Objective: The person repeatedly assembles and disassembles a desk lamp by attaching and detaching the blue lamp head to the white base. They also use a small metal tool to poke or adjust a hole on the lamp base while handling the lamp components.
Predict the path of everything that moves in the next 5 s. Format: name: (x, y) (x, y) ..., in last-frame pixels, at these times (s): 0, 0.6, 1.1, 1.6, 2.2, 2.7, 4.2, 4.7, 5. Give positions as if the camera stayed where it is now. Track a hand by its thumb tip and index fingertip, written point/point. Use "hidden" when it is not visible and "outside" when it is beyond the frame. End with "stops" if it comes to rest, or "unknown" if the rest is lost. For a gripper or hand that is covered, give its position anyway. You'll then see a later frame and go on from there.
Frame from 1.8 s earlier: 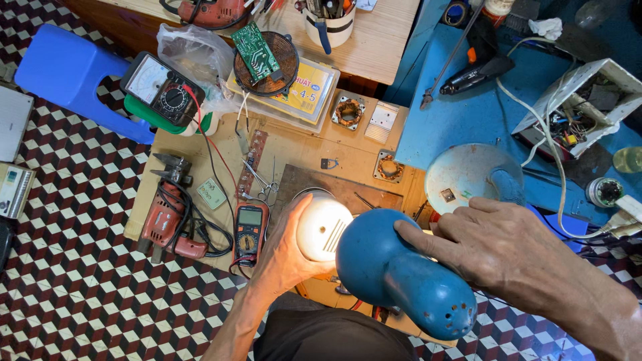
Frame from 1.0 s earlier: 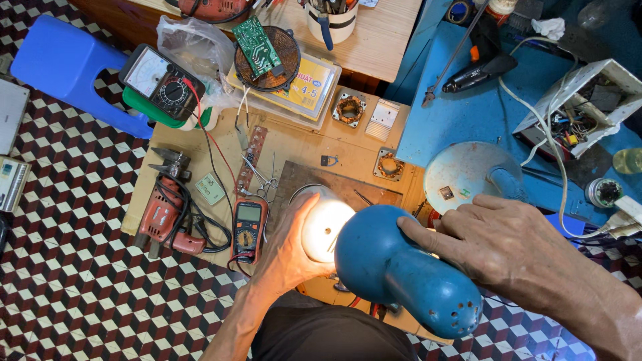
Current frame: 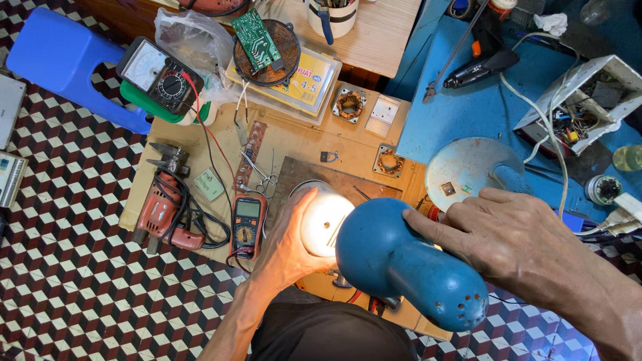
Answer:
blue gooseneck desk lamp: (403, 261) (397, 270) (396, 274) (403, 267) (409, 215) (363, 169) (361, 138) (369, 125) (369, 127)
cream fan body with vented motor housing (white base): (327, 224) (326, 223) (324, 222) (322, 220) (318, 221) (330, 218) (332, 213) stops
left hand: (342, 259)/(310, 189) (340, 256)/(310, 187) (338, 258)/(308, 187) (335, 256)/(307, 186) (336, 248)/(306, 180) (331, 239)/(304, 181) (322, 237)/(297, 170) (324, 238)/(298, 170) (325, 238)/(303, 169)
right hand: (457, 240)/(415, 212) (448, 248)/(403, 224) (440, 251)/(402, 226) (445, 247)/(403, 215) (431, 206)/(425, 173) (400, 140)/(394, 132) (402, 112)/(398, 106) (411, 110)/(412, 101) (408, 107)/(412, 102)

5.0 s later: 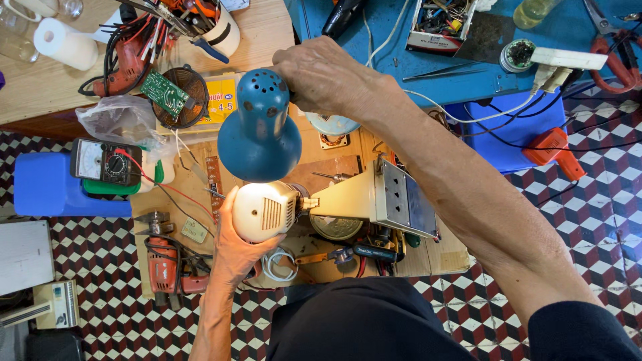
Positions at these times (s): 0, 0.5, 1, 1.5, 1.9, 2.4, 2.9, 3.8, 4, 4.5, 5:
blue gooseneck desk lamp: (261, 126) (265, 109) (283, 70) (285, 71) (273, 78) stops
right hand: (284, 93)/(284, 87) (293, 79)/(289, 62) (298, 49)/(280, 27) (313, 52)/outside (341, 227)/(354, 152) (351, 232)/(352, 176) (349, 234)/(351, 178) (347, 230)/(346, 180) (347, 231)/(347, 180) (347, 234)/(348, 180) (349, 232)/(354, 182)

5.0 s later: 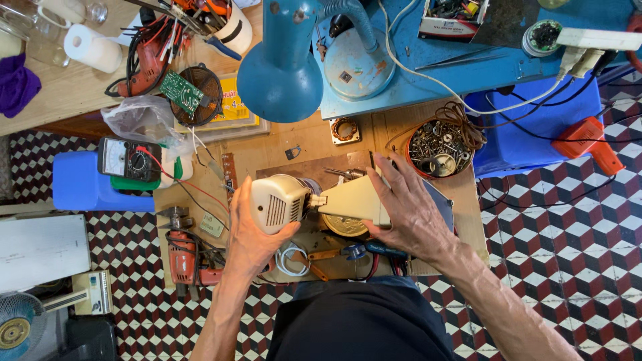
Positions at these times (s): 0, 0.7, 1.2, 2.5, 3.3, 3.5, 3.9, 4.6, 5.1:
blue gooseneck desk lamp: (287, 60) (287, 60) (287, 60) (287, 60) (260, 60) (255, 61) (221, 144) (187, 166) (181, 172)
cream fan body with vented motor housing (white base): (297, 203) (292, 196) (312, 211) (281, 209) (286, 207) (282, 203) (281, 199) (273, 203) (273, 206)
left hand: (295, 228)/(244, 179) (259, 209)/(235, 185) (280, 187)/(294, 194) (272, 237)/(244, 200) (286, 211)/(241, 197) (287, 218)/(242, 201) (290, 213)/(244, 194) (299, 211)/(244, 195) (303, 212)/(247, 196)
right hand: (368, 223)/(372, 170) (367, 232)/(371, 178) (279, 257)/(284, 186) (284, 246)/(276, 174) outside/(299, 17) outside/(287, 3) (273, 57)/(273, 75) (236, 81)/(241, 119) (230, 77)/(237, 123)

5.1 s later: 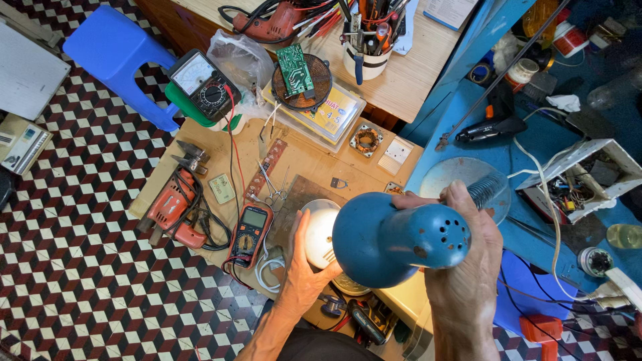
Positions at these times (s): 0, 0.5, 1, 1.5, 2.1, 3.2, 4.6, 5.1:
blue gooseneck desk lamp: (395, 237) (396, 235) (389, 231) (392, 232) (420, 250) (420, 209) (432, 159) (425, 161)
cream fan body with vented motor housing (white base): (323, 239) (323, 239) (321, 237) (322, 238) (330, 239) (339, 238) (327, 244) (327, 244)
thin bent metal tool: (268, 178) (268, 178) (268, 178) (268, 178) (268, 178) (268, 178) (256, 142) (274, 214)
left hand: (347, 264)/(305, 213) (344, 263)/(302, 212) (344, 262)/(303, 213) (346, 261)/(304, 211) (345, 259)/(303, 210) (344, 257)/(302, 208) (265, 147)/(259, 143) (245, 205)/(258, 202)
right hand: (467, 186)/(424, 206) (467, 185)/(426, 204) (458, 182)/(419, 199) (464, 186)/(421, 197) (492, 200)/(445, 213) (491, 163)/(458, 172) (514, 133)/(485, 138) (470, 236)/(452, 212)

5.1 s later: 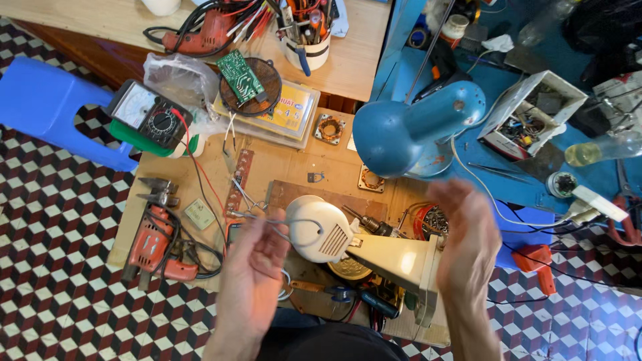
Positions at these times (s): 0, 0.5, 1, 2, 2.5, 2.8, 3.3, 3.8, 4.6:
thin bent metal tool: (289, 225) (378, 280) (352, 244) (342, 249) (343, 251) (343, 246) (344, 255) (343, 251) (341, 245)
left hand: (252, 223)/(263, 216) (325, 270)/(339, 266) (346, 270)/(302, 212) (345, 269)/(302, 214) (349, 266)/(302, 215) (348, 268)/(302, 215) (348, 269)/(303, 214) (347, 267)/(303, 214) (346, 260)/(300, 210)
right hand: (475, 193)/(450, 176) (363, 275)/(362, 261) (342, 245)/(344, 235) (330, 250)/(331, 238) (331, 250)/(332, 239) (333, 246)/(333, 236) (334, 252)/(332, 239) (333, 252)/(334, 242) (330, 246)/(330, 235)

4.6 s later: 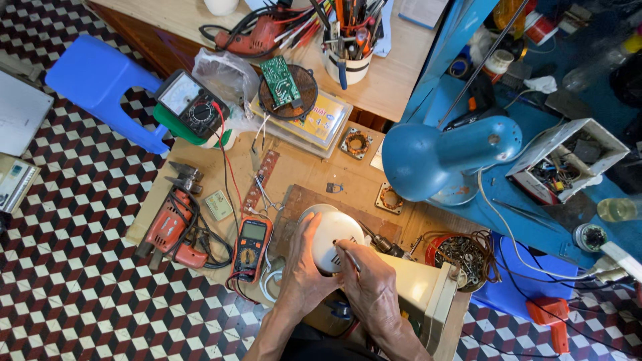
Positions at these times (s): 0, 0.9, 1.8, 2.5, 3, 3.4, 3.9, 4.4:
cream fan body with vented motor housing (white base): (343, 237) (357, 230) (366, 242) (362, 240) (355, 245) (342, 239) (352, 246) (348, 247)
thin bent metal tool: (350, 257) (365, 250) (354, 254) (351, 254) (368, 247) (350, 239) (445, 296) (380, 281)
left hand: (352, 273)/(314, 215) (296, 205)/(307, 209) (321, 208)/(328, 214) (315, 205)/(319, 219) (310, 205)/(314, 219) (311, 207)/(313, 218) (311, 234)/(306, 195) (332, 279)/(339, 209)
right hand: (339, 255)/(340, 245) (348, 247)/(348, 236) (342, 247)/(344, 237) (340, 247)/(346, 236) (358, 243)/(365, 228) (313, 261)/(361, 220) (420, 265)/(401, 264) (362, 268)/(363, 259)

